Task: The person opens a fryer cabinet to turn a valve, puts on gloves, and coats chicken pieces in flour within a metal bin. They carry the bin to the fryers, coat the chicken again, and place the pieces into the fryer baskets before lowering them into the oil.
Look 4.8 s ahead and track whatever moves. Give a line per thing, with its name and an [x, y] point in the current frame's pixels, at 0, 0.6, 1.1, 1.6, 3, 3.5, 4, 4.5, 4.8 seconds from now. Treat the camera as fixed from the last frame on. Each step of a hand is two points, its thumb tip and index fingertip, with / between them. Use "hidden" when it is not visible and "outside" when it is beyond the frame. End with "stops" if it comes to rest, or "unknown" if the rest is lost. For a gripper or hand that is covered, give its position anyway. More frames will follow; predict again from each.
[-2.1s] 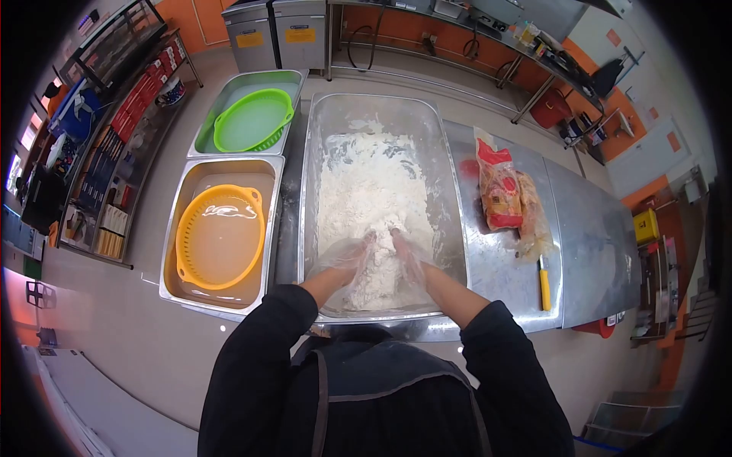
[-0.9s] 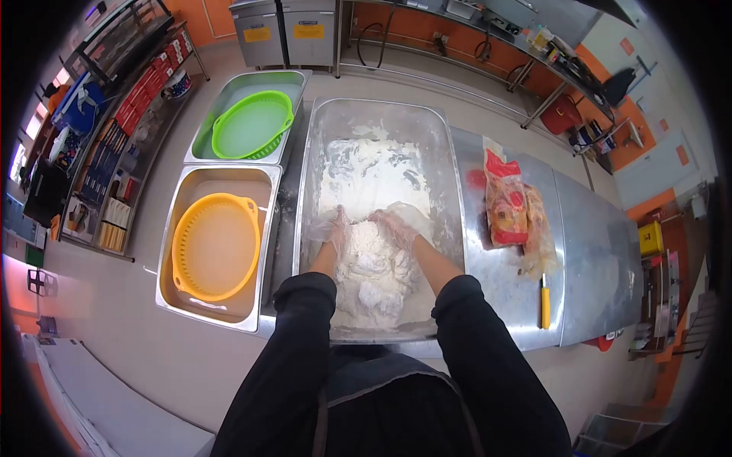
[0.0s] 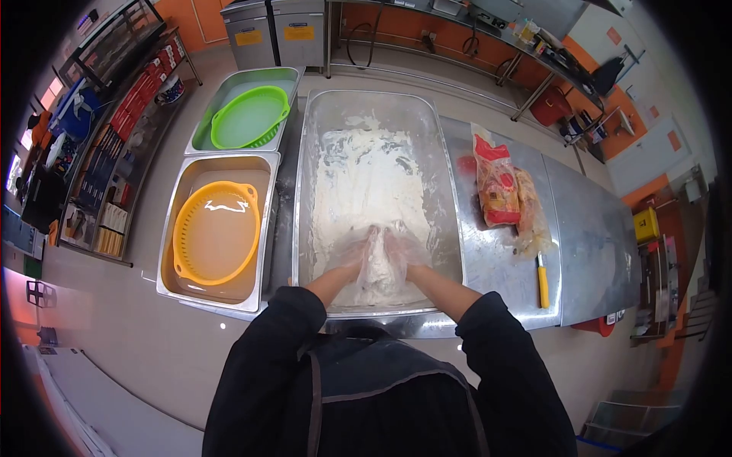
left hand: [371, 232]/[370, 246] [372, 234]/[382, 248] [353, 220]/[343, 230] [358, 243]/[367, 236] [351, 219]/[354, 235] [369, 241]/[358, 251] [363, 237]/[353, 246] [348, 219]/[349, 223] [356, 194]/[348, 205]
right hand: [381, 243]/[386, 236] [380, 250]/[380, 246] [400, 253]/[400, 246] [389, 262]/[391, 253] [397, 255]/[383, 245] [370, 246]/[377, 240] [391, 254]/[392, 251] [404, 233]/[394, 222] [385, 216]/[385, 212]

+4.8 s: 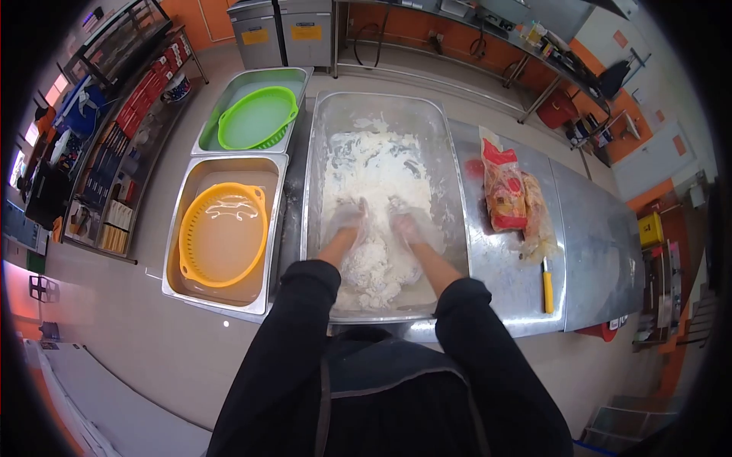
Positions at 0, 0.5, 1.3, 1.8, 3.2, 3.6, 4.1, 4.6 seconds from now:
left hand: [364, 197]/[355, 208] [363, 234]/[348, 231] [378, 238]/[362, 253] [353, 219]/[359, 220] [360, 269]/[376, 255] [359, 211]/[359, 210] [358, 246]/[347, 243] [359, 219]/[368, 222]
right hand: [392, 219]/[392, 216] [404, 244]/[408, 247] [409, 251]/[400, 260] [411, 233]/[397, 230] [414, 258]/[412, 253] [395, 214]/[395, 213] [406, 256]/[411, 254] [399, 247]/[390, 230]

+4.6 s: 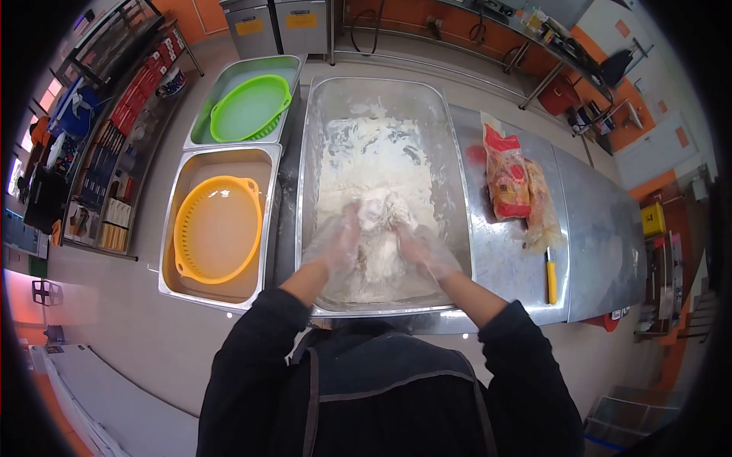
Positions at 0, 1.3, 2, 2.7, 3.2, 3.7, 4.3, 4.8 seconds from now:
left hand: [356, 209]/[366, 211] [370, 237]/[366, 242] [372, 241]/[365, 238] [384, 246]/[377, 246] [353, 279]/[348, 262] [350, 185]/[357, 197] [383, 236]/[378, 237] [370, 227]/[369, 233]
right hand: [399, 237]/[390, 220] [379, 240]/[367, 245] [392, 233]/[389, 243] [397, 244]/[397, 244] [418, 218]/[410, 216] [402, 200]/[394, 205] [404, 243]/[403, 239] [418, 241]/[402, 253]

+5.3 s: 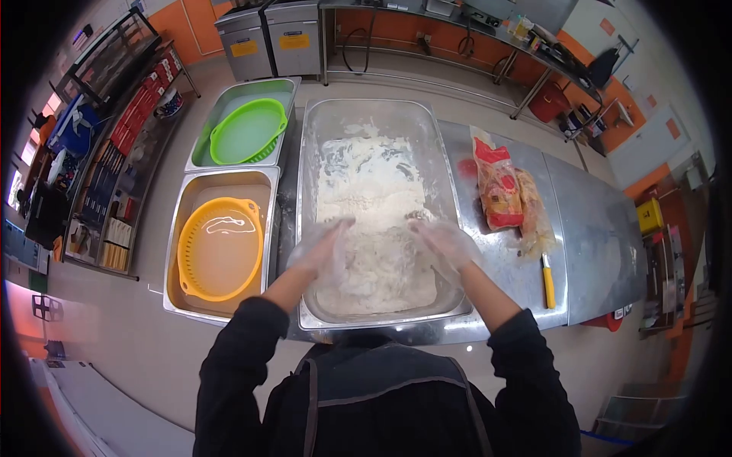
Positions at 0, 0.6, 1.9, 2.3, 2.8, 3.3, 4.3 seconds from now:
large metal flour bin: [374, 209] [374, 209] [374, 209] [373, 206] [380, 212] [205, 288] [93, 187]
left hand: [352, 220]/[358, 222] [359, 233]/[349, 235] [357, 256]/[356, 242] [300, 256]/[288, 266] [303, 283]/[278, 287] outside [59, 245]/[58, 253]
right hand: [418, 228]/[408, 236] [409, 237]/[403, 237] [417, 252]/[420, 239] [463, 242]/[475, 255] [480, 249]/[479, 238] [438, 328]/[389, 260] [112, 150]/[122, 148]

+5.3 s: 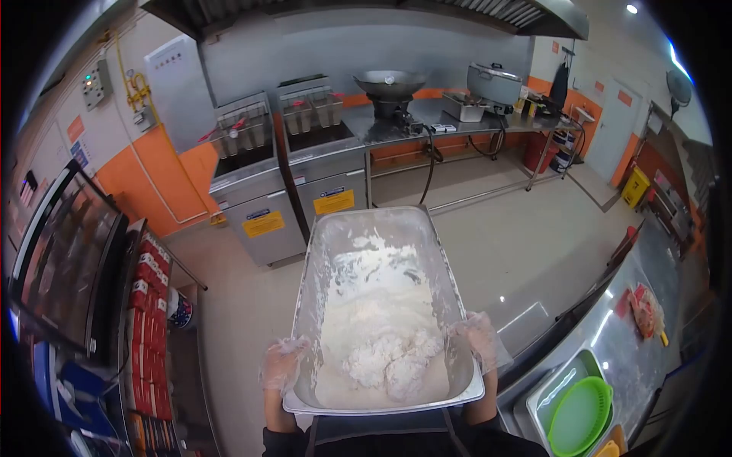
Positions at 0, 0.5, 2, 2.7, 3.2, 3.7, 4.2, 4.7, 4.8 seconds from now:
large metal flour bin: [379, 311] [387, 175] [389, 121] [388, 132] stops
flour-coated chicken piece: [405, 378] [405, 378] [405, 378] [405, 378] [407, 148] [411, 149] [412, 153] [411, 144] [411, 144]
left hand: [309, 346]/[300, 344] [345, 190]/[340, 196] [368, 130]/[363, 136] [384, 153]/[382, 156] [386, 160]/[383, 163] [388, 161]/[384, 164] [394, 155]/[389, 159] [400, 149]/[395, 155] [401, 152]/[396, 157]
right hand: [458, 329]/[463, 321] [439, 184]/[443, 182] [424, 120]/[426, 123] [412, 135]/[411, 136] [408, 149]/[408, 150] [419, 149]/[414, 144] [421, 153]/[421, 151] [416, 144]/[416, 144] [415, 144]/[414, 145]

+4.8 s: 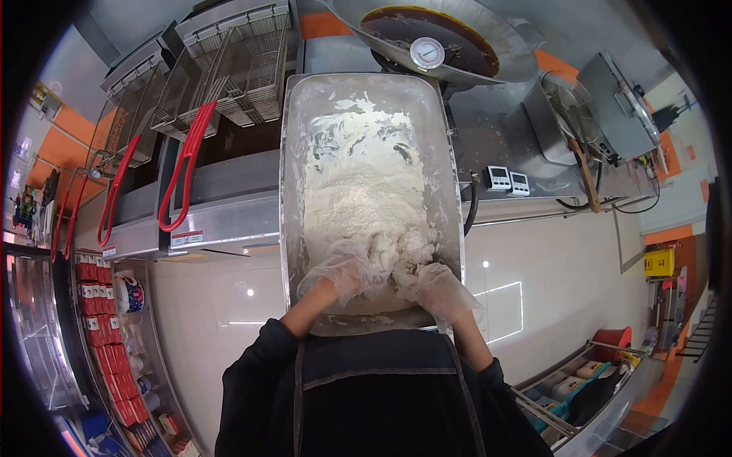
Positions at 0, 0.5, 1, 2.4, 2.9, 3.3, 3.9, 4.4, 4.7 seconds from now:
flour-coated chicken piece: [406, 279] [409, 280] [419, 269] hidden [419, 205] [428, 222] [389, 202] [381, 206] [381, 206]
flour-coated chicken piece: [375, 263] [375, 257] [355, 250] hidden [349, 199] [348, 184] [314, 175] [316, 199] [303, 211]
flour-coated chicken piece: [416, 246] [416, 246] [416, 246] hidden hidden hidden hidden [389, 243] [415, 243]
left hand: [378, 283]/[365, 275] [373, 265]/[365, 268] [349, 224]/[344, 225] [371, 187]/[370, 178] [331, 191]/[364, 172] [301, 169]/[328, 125] [297, 160]/[303, 116] [307, 193]/[322, 153] [305, 196]/[312, 170]
right hand: [413, 288]/[414, 282] [415, 278]/[428, 271] [427, 269]/[435, 263] [406, 169]/[410, 165] [405, 188]/[425, 180] [411, 209]/[437, 200] [394, 211]/[403, 207] [401, 252]/[402, 245] [425, 236]/[431, 223]

